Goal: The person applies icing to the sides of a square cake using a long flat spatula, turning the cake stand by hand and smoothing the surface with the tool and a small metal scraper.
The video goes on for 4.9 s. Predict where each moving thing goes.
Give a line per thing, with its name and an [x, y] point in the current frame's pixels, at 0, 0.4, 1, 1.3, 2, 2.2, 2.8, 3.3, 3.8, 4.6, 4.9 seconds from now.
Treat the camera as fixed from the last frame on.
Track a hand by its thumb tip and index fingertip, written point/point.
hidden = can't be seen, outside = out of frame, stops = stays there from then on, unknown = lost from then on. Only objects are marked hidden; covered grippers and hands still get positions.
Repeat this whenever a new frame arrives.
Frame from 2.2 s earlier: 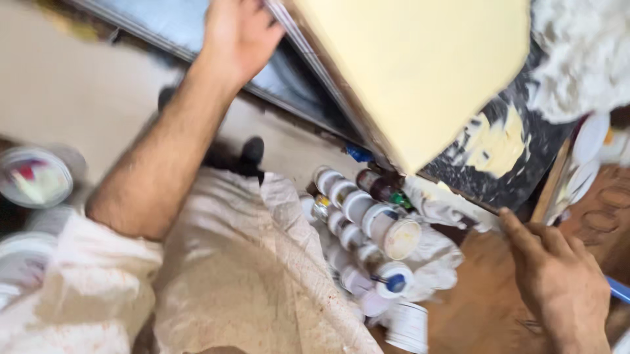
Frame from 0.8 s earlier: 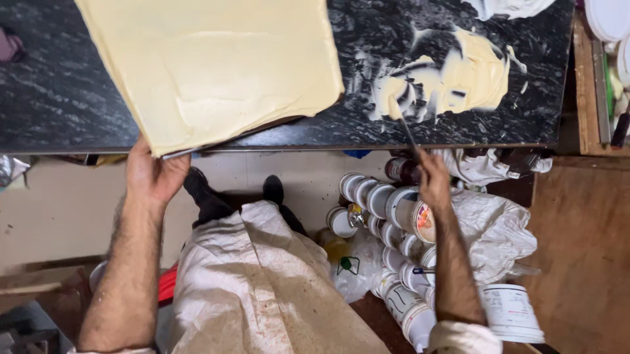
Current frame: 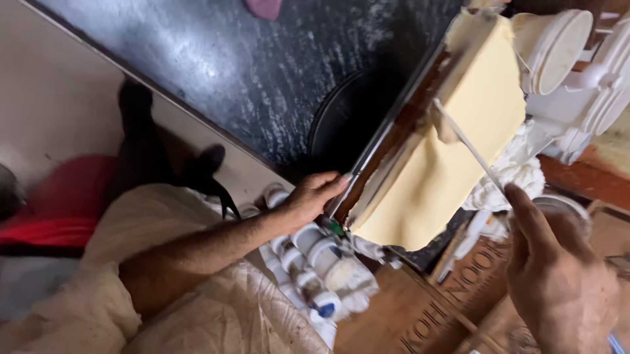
square cake with yellow icing on a metal board: [448, 143] [434, 125] [431, 121] [434, 109] [442, 143] [446, 157] [405, 108] [413, 104] [413, 119] [413, 107] [387, 103]
blue-handled icing spatula: [477, 157] [420, 167] [451, 130] [422, 138] [398, 258] [468, 279] [382, 205] [416, 233] [415, 229] [412, 227] [393, 221]
left hand: [342, 178]/[345, 192] [349, 170]/[352, 190] [348, 176]/[349, 193] [348, 172]/[350, 188] [348, 175]/[359, 185] [337, 171]/[349, 174] [310, 166]/[318, 161] [304, 163]/[312, 158] [306, 160]/[314, 155] [328, 153]/[329, 148] [319, 129]/[324, 120]
right hand: [516, 221]/[515, 187] [481, 194]/[448, 164] [505, 162]/[483, 135] [459, 176]/[453, 154] [460, 317]/[426, 267] [454, 306]/[459, 287] [365, 235]/[375, 227] [399, 248]/[408, 242] [386, 251]/[399, 242] [397, 248]/[404, 238] [389, 244]/[395, 236]

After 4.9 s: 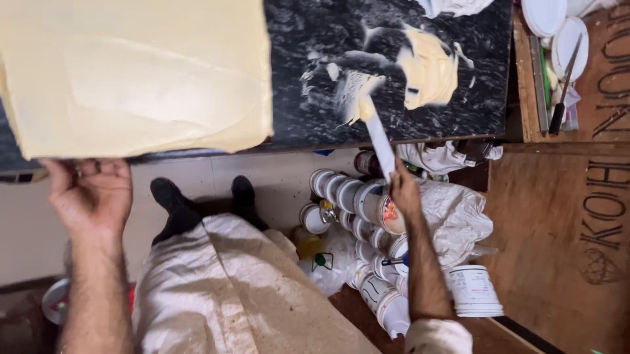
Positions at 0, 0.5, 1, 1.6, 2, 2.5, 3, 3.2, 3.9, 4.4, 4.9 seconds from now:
square cake with yellow icing on a metal board: [138, 64] [154, 25] [88, 12] [99, 35] [104, 55] [114, 54] [150, 62] [121, 28] [151, 47] [169, 30] [153, 26]
blue-handled icing spatula: [380, 143] [403, 175] [124, 83] [159, 112] [163, 111] [251, 185] [383, 86] [366, 111] [399, 112] [384, 119] [383, 108]
left hand: [39, 156]/[61, 140] [92, 142]/[111, 137] [139, 136]/[144, 140] [141, 126]/[151, 131] [128, 116]/[140, 119] [53, 105]/[74, 97] [91, 129]/[135, 113] [107, 140]/[149, 127] [101, 151]/[116, 133] [106, 146]/[126, 133] [81, 150]/[104, 141]
right hand: [393, 171]/[398, 156] [411, 239]/[405, 198] [131, 83]/[101, 77] [143, 95]/[141, 92] [159, 111]/[151, 99] [291, 203]/[252, 182] [400, 170]/[401, 132] [376, 161]/[377, 133] [394, 147]/[405, 131] [365, 160]/[379, 146] [368, 156]/[381, 132]

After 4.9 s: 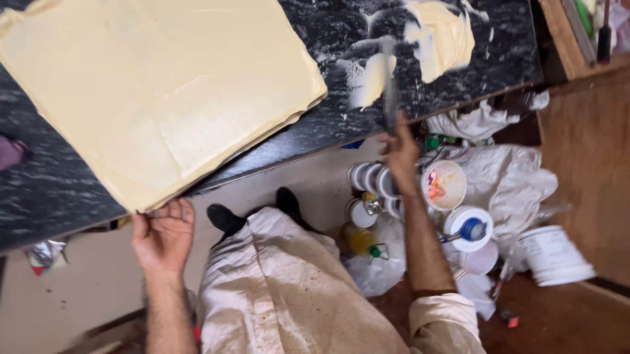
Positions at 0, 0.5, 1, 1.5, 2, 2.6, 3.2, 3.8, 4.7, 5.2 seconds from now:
square cake with yellow icing on a metal board: [157, 84] [168, 114] [168, 81] [151, 93] [146, 75] [150, 69] [215, 73] [164, 93] [186, 79] [148, 83]
blue-handled icing spatula: [390, 88] [381, 128] [415, 106] [92, 91] [111, 119] outside [426, 119] [429, 88] [393, 91] [161, 127]
left hand: [130, 208]/[146, 195] [99, 211]/[119, 193] [143, 187]/[165, 169] [185, 169]/[201, 171] [192, 161]/[210, 165] [195, 160]/[208, 164] [180, 176]/[189, 172] [166, 191]/[166, 183] [175, 182]/[178, 175] [201, 158]/[208, 152]
right hand: [388, 141]/[395, 114] [402, 153]/[402, 137] [428, 168]/[413, 126] [91, 92]/[81, 85] [89, 120]/[80, 102] [61, 81]/[53, 73] [434, 141]/[439, 114] [434, 124]/[437, 106] [412, 129]/[400, 89] [169, 129]/[156, 135]

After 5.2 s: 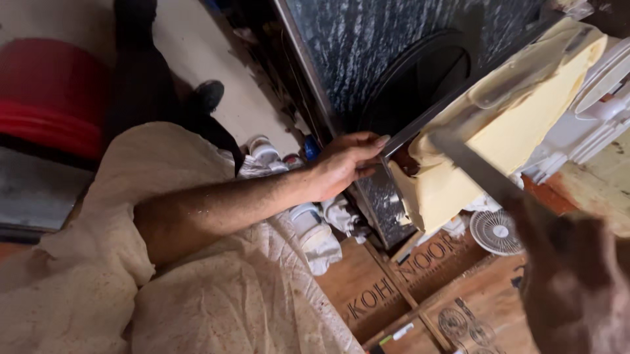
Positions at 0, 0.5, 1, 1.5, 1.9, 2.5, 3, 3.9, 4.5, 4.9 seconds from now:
square cake with yellow icing on a metal board: [497, 118] [471, 118] [473, 122] [492, 140] [449, 98] [483, 86] [509, 99] [481, 94] [517, 74] [514, 74]
blue-handled icing spatula: [482, 172] [453, 194] [462, 196] [436, 271] [430, 264] [386, 179] [432, 172] [405, 199] [405, 211] [405, 211]
left hand: [380, 143]/[387, 148] [383, 142]/[389, 151] [402, 111]/[405, 127] [409, 7]/[418, 20] [333, 38]/[348, 49] [398, 130]/[408, 112] [391, 165]/[418, 124] [356, 136]/[374, 111] [366, 92]/[382, 71] [365, 88]/[385, 63]
right hand: [538, 247]/[514, 213] [492, 233]/[472, 199] [506, 244]/[481, 215] [450, 298]/[442, 266] [406, 280]/[423, 268] [360, 202]/[373, 200] [397, 194]/[405, 191] [365, 214]/[383, 205] [395, 184]/[398, 163] [382, 171]/[390, 157]

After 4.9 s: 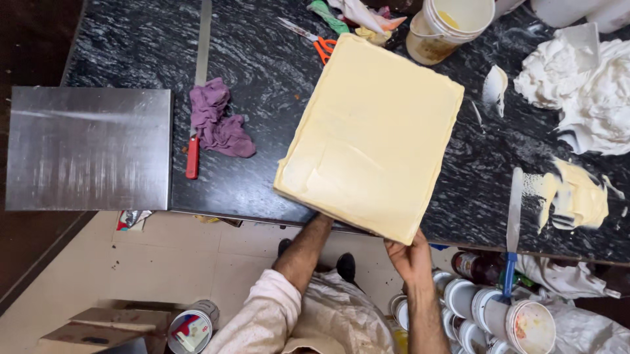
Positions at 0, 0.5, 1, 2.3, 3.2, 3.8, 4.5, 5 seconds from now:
square cake with yellow icing on a metal board: [370, 138] [390, 133] [385, 116] stops
purple cloth: [219, 120] [219, 120] [266, 118] [202, 250] [223, 204] hidden hidden hidden
left hand: [365, 189]/[361, 169] [284, 157]/[261, 138] [290, 148]/[280, 143] [176, 245]/[195, 231] [204, 191]/[225, 188] [329, 169]/[334, 160] [425, 160]/[414, 146] [386, 146]/[376, 125]
right hand: [406, 227]/[403, 215] [425, 226]/[418, 219] [390, 253]/[384, 241] [196, 277]/[202, 243] [225, 220]/[241, 200] [609, 307]/[603, 303] outside [601, 287]/[584, 277]

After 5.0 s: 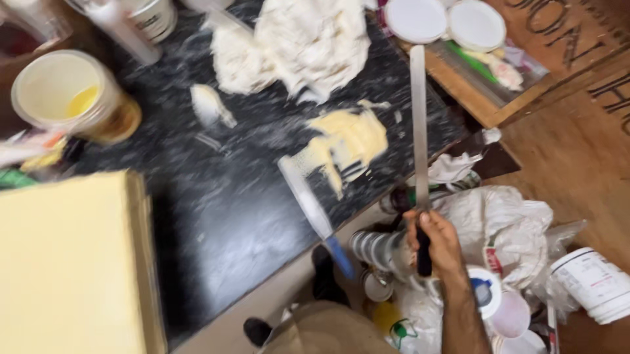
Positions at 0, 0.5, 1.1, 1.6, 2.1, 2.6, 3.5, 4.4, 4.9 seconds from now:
square cake with yellow icing on a metal board: [74, 270] [74, 270] [49, 313] [62, 324] [70, 322] [54, 313] [68, 308] [72, 290] [48, 309]
black round cake turntable: hidden hidden hidden hidden hidden outside outside [155, 324] [158, 310]
long black-handled knife: [420, 157] [280, 217] [191, 221] [164, 242] [121, 351] [188, 240] [130, 317] [238, 220] [179, 244]
left hand: [151, 270]/[129, 259] outside outside outside outside outside outside/[142, 342] outside outside
right hand: [427, 216]/[413, 216] [303, 274]/[304, 246] [241, 260]/[226, 239] [226, 272]/[205, 259] [212, 347]/[186, 336] [248, 276]/[232, 258] [215, 336]/[190, 322] [282, 268]/[273, 246] [233, 283]/[217, 263]

